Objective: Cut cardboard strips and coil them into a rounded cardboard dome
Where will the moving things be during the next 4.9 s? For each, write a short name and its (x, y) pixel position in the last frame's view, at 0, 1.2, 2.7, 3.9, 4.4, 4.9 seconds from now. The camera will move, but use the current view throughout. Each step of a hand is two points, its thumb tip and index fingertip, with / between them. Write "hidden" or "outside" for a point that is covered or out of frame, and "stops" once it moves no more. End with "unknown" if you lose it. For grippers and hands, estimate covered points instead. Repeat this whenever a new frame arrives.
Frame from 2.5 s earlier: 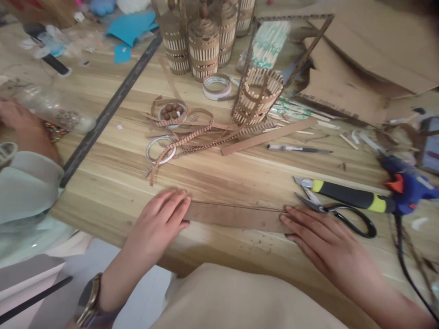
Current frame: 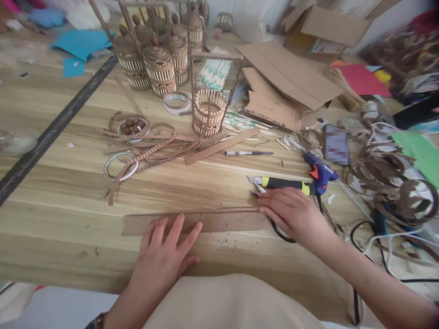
wide cardboard strip: (204, 222) (197, 227) (200, 223) (207, 222) (196, 222) (192, 222)
black and clear pen: (248, 153) (195, 196) (234, 211) (261, 215) (256, 214) (275, 215)
black scissors: (281, 224) (279, 204) stops
left hand: (190, 246)/(198, 226) (193, 250)/(192, 220) (192, 249)/(195, 224) (203, 241)/(204, 220) (208, 229)/(217, 217) (208, 227)/(216, 218)
right hand: (261, 211)/(256, 206) (171, 207)/(169, 207) (210, 213)/(207, 214) (233, 214)/(232, 215) (229, 214)/(230, 215) (246, 213)/(246, 215)

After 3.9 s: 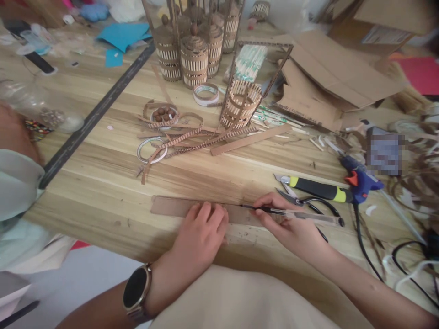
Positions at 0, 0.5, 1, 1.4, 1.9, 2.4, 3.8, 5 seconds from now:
wide cardboard strip: (230, 214) (220, 212) (215, 211) (218, 212) (219, 212) (220, 223) (214, 168) (214, 168)
narrow cardboard strip: (222, 202) (222, 202) (222, 202) (222, 202) (222, 202) (222, 202) (217, 205) (205, 201)
black and clear pen: (291, 213) (286, 211) (306, 215) (342, 223) (302, 241) (298, 242) (276, 163) (276, 163)
black and yellow utility knife: (313, 187) (313, 187) (313, 187) (313, 187) (313, 187) (313, 187) (311, 188) (258, 218)
left hand: (222, 232)/(224, 212) (228, 220)/(238, 211) (229, 219)/(237, 212) (226, 220)/(237, 212) (225, 221)/(239, 212) (203, 221)/(212, 213) (205, 204)/(213, 200) (181, 181)/(186, 168)
right hand: (258, 209)/(256, 210) (254, 208)/(255, 210) (272, 210)/(271, 212) (298, 213)/(297, 216) (287, 224)/(279, 221) (294, 232)/(284, 237) (309, 196)/(304, 185) (235, 213)/(247, 223)

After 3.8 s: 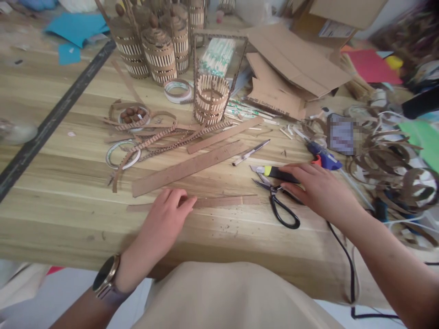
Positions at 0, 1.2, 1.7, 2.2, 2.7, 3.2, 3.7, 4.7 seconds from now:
narrow cardboard strip: (197, 203) (179, 203) (182, 200) (181, 200) (181, 199) (181, 199) (182, 199) (189, 203)
black and yellow utility knife: (283, 175) (234, 211) (201, 197) (197, 196) (194, 195) (195, 197) (199, 197) (220, 199)
left hand: (186, 204)/(194, 199) (157, 184)/(162, 170) (185, 175)/(184, 152) unknown
right hand: (281, 182)/(278, 173) (213, 208)/(226, 216) (204, 201)/(206, 201) unknown

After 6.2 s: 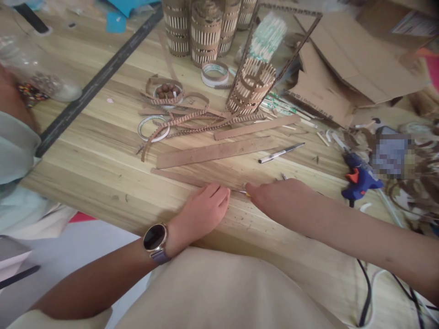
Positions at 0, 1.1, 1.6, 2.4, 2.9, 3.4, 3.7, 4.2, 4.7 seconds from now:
black and yellow utility knife: (246, 193) (262, 199) (271, 204) (281, 194) (266, 208) (258, 209) (269, 211) (283, 221) (299, 212)
left hand: (222, 199)/(227, 192) (229, 203)/(234, 194) (232, 206)/(239, 195) (225, 203)/(233, 196) (232, 214)/(238, 205) (233, 216)/(239, 204) (234, 216)/(239, 204) (230, 215)/(238, 204) (233, 218)/(241, 205)
right hand: (271, 197)/(254, 198) (290, 206)/(271, 208) (301, 206)/(278, 207) (278, 199)/(278, 198) (269, 211)/(271, 211) (286, 215)/(271, 213) (302, 219)/(282, 218) (309, 223)/(290, 224) (305, 217)/(299, 214)

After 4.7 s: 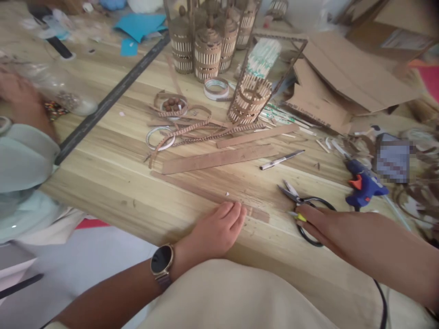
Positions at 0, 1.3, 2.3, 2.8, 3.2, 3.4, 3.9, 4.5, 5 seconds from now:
narrow cardboard strip: (210, 196) (207, 188) (192, 183) (198, 186) (206, 192) (210, 193) (211, 195) (240, 143) (197, 146)
black and yellow utility knife: (302, 218) (193, 185) hidden hidden (249, 211) (277, 215) (252, 181) (269, 191) (269, 191)
black scissors: (305, 206) (305, 206) (305, 206) (305, 206) (305, 206) (305, 206) (305, 206) (305, 206) (317, 219)
left hand: (236, 224)/(244, 211) (178, 192)/(184, 185) (173, 197)/(180, 184) (173, 198)/(183, 185) (171, 200)/(185, 185) (174, 198)/(185, 185) (204, 195)/(208, 196) (227, 215)/(243, 209) (226, 194)/(217, 171)
right hand: (309, 224)/(302, 221) (206, 188)/(200, 189) unknown

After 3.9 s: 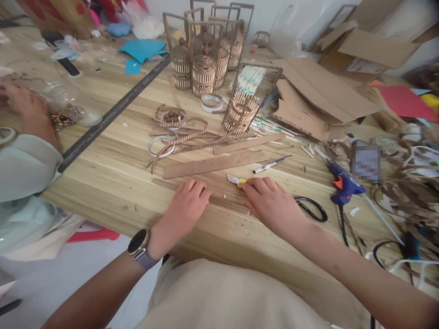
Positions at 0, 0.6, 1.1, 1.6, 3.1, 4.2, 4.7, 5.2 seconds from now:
narrow cardboard strip: (210, 198) (234, 149) (197, 152) (187, 145) (191, 147) (185, 141) (182, 128) (185, 131)
black and yellow utility knife: (247, 185) (262, 192) stops
black scissors: (305, 206) (305, 206) (308, 218) (264, 226) (255, 227) (256, 231) stops
left hand: (204, 198)/(207, 199) (226, 214)/(240, 207) (225, 194)/(215, 174) (226, 191)/(207, 161) (229, 196)/(208, 164) (211, 183)/(211, 205) (220, 192)/(218, 213) (220, 192)/(217, 214)
right hand: (242, 199)/(241, 189) (237, 204)/(228, 209) (317, 226)/(314, 209) (249, 228)/(245, 209) (245, 230)/(237, 231) (233, 233)/(239, 234) (251, 240)/(243, 238) (250, 238)/(241, 238)

